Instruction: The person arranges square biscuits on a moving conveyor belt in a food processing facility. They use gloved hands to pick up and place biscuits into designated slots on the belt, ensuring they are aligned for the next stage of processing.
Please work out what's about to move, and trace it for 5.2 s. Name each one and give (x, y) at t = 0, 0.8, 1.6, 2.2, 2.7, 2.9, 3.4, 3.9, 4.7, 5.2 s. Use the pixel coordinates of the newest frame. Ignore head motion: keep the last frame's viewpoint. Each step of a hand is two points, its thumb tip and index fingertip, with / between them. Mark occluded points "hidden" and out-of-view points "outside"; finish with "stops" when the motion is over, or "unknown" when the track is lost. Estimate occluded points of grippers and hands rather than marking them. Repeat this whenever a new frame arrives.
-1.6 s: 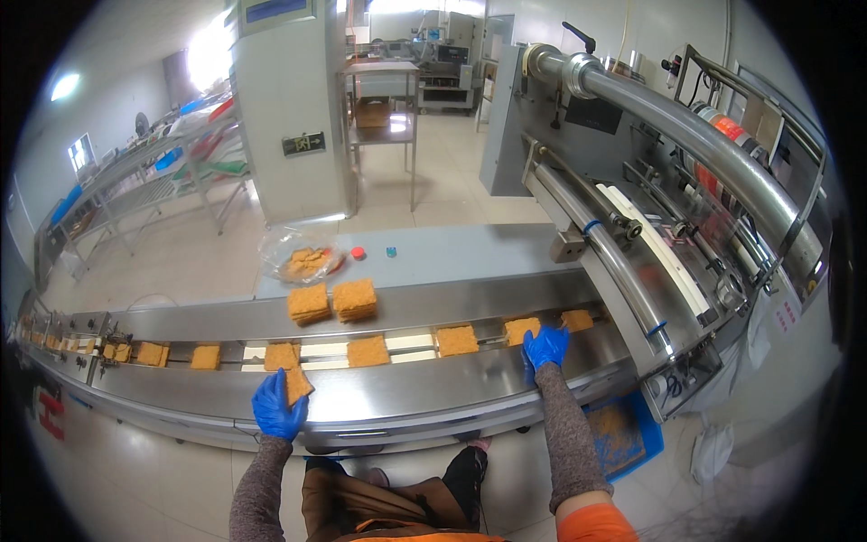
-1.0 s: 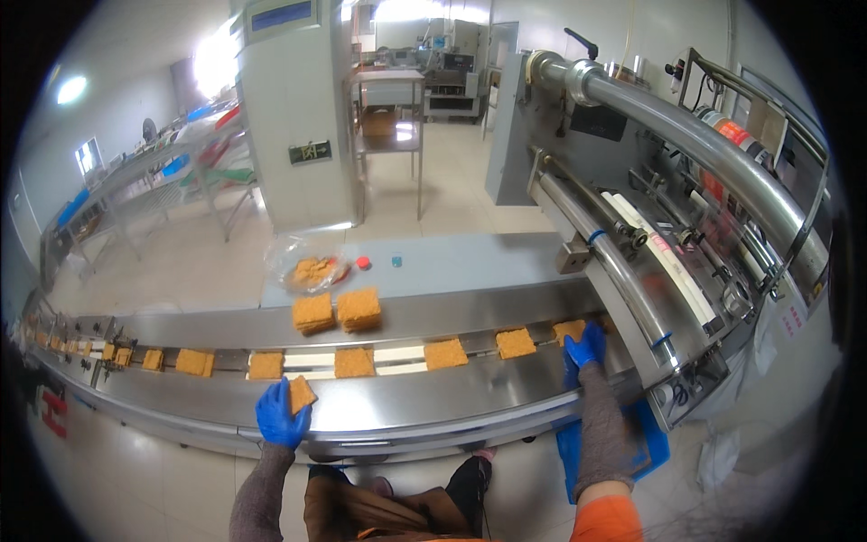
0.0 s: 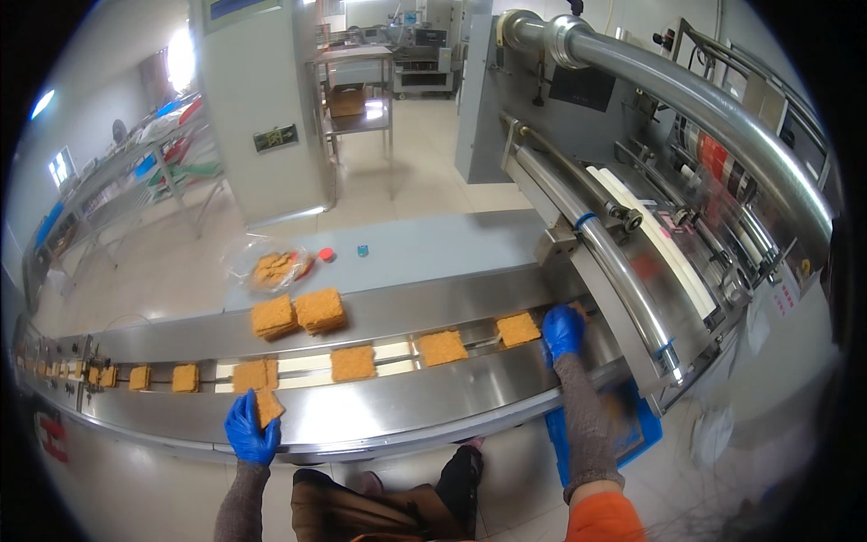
right hand: (546, 312)/(555, 310) (509, 329)/(521, 324) (497, 332)/(523, 317) (500, 331)/(513, 328) (507, 328)/(535, 309) (526, 321)/(542, 304) (570, 309)/(583, 299) (593, 308)/(608, 297) (547, 314)/(556, 308) (506, 320)/(517, 305)

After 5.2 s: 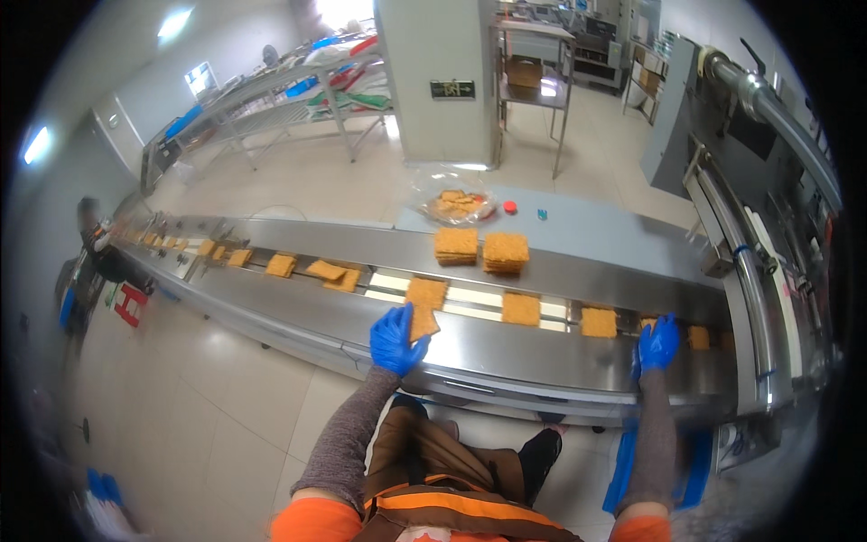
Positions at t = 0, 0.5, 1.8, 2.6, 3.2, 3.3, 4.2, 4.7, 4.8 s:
right hand: (645, 321)/(657, 312) (615, 322)/(629, 312) (577, 315)/(583, 321) (593, 325)/(603, 320) (598, 323)/(616, 319) (596, 323)/(612, 317) (594, 326)/(610, 324) (596, 326)/(618, 323) (599, 327)/(628, 320)

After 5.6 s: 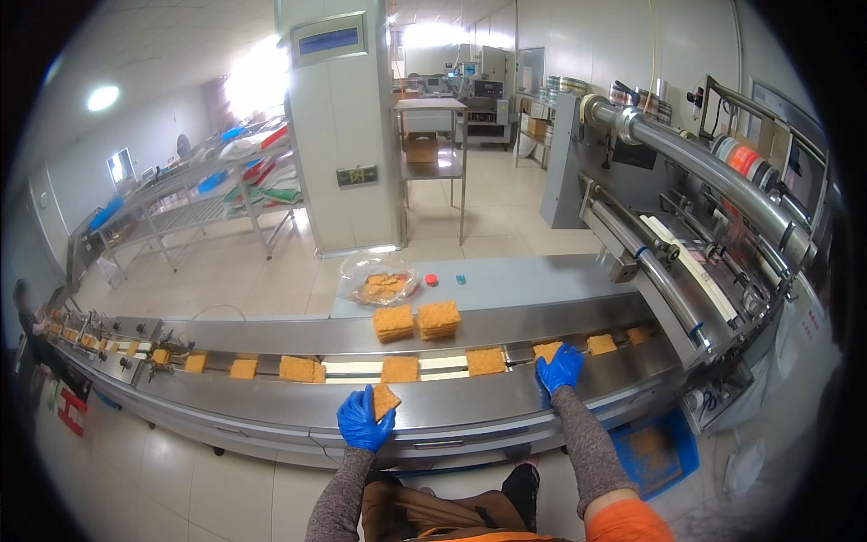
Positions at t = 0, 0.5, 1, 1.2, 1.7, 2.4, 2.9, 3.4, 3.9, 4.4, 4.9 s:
square golden biscuit: (385, 401) (384, 401) (384, 401) (384, 401) (376, 403) (372, 401) (374, 401) (371, 403) (582, 357) (627, 339) hidden
left hand: (392, 412)/(369, 388) (392, 411)/(369, 389) (391, 411)/(368, 389) (392, 412)/(369, 388) (380, 417)/(361, 390) (380, 412)/(360, 388) (380, 412)/(361, 389) (388, 413)/(367, 390) (537, 410)/(526, 373) (524, 421)/(518, 387) (523, 420)/(520, 386)
right hand: (539, 358)/(564, 345) (537, 362)/(556, 357) (558, 356)/(593, 341) (575, 354)/(606, 339) (597, 342)/(613, 332) (556, 355)/(575, 335) (572, 352)/(593, 335) (581, 344)/(592, 333) (590, 348)/(596, 333) (627, 331)/(639, 324) (615, 338)/(625, 334)

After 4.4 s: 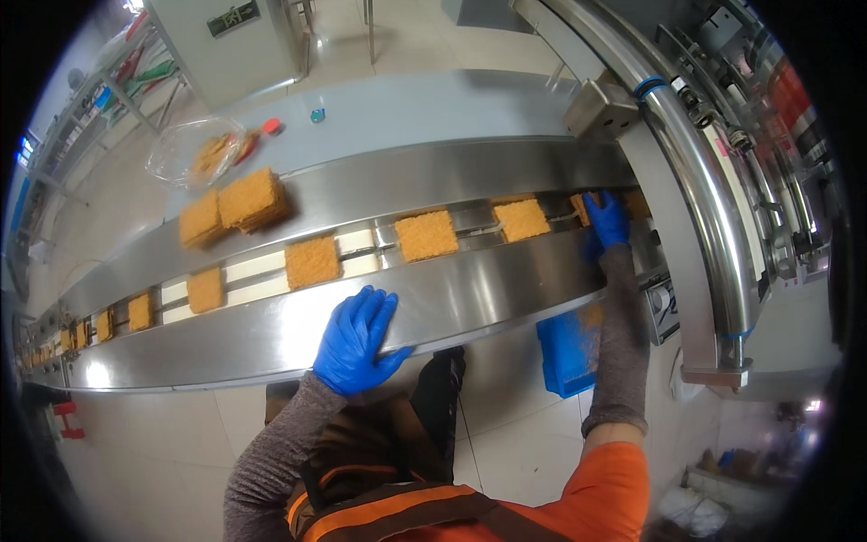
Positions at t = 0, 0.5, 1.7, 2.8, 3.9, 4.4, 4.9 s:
small stack of square biscuits: (202, 218) (202, 218) (202, 218) (232, 192) (369, 177) stops
left hand: (407, 348)/(394, 296) (406, 345)/(397, 294) (407, 328)/(383, 275) (240, 213)/(227, 169) (407, 243)/(407, 191) (237, 310)/(216, 281) (169, 316)/(155, 310)
right hand: (587, 198)/(604, 189) (568, 206)/(584, 201) (423, 279)/(431, 264) (441, 273)/(443, 261) (436, 278)/(441, 261) (442, 272)/(445, 261) (446, 270)/(449, 259)

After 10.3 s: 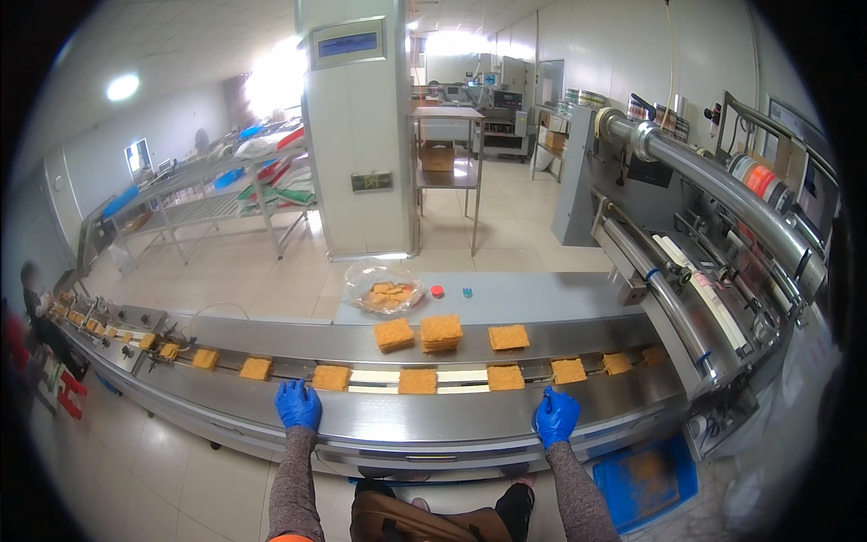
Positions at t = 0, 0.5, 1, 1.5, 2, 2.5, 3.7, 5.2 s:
right hand: (546, 399)/(546, 394) (547, 399)/(547, 395) (547, 398)/(547, 395) (546, 400)/(545, 394) (558, 382)/(572, 368) (558, 368)/(568, 361) (534, 375)/(545, 367) (546, 373)/(562, 365)

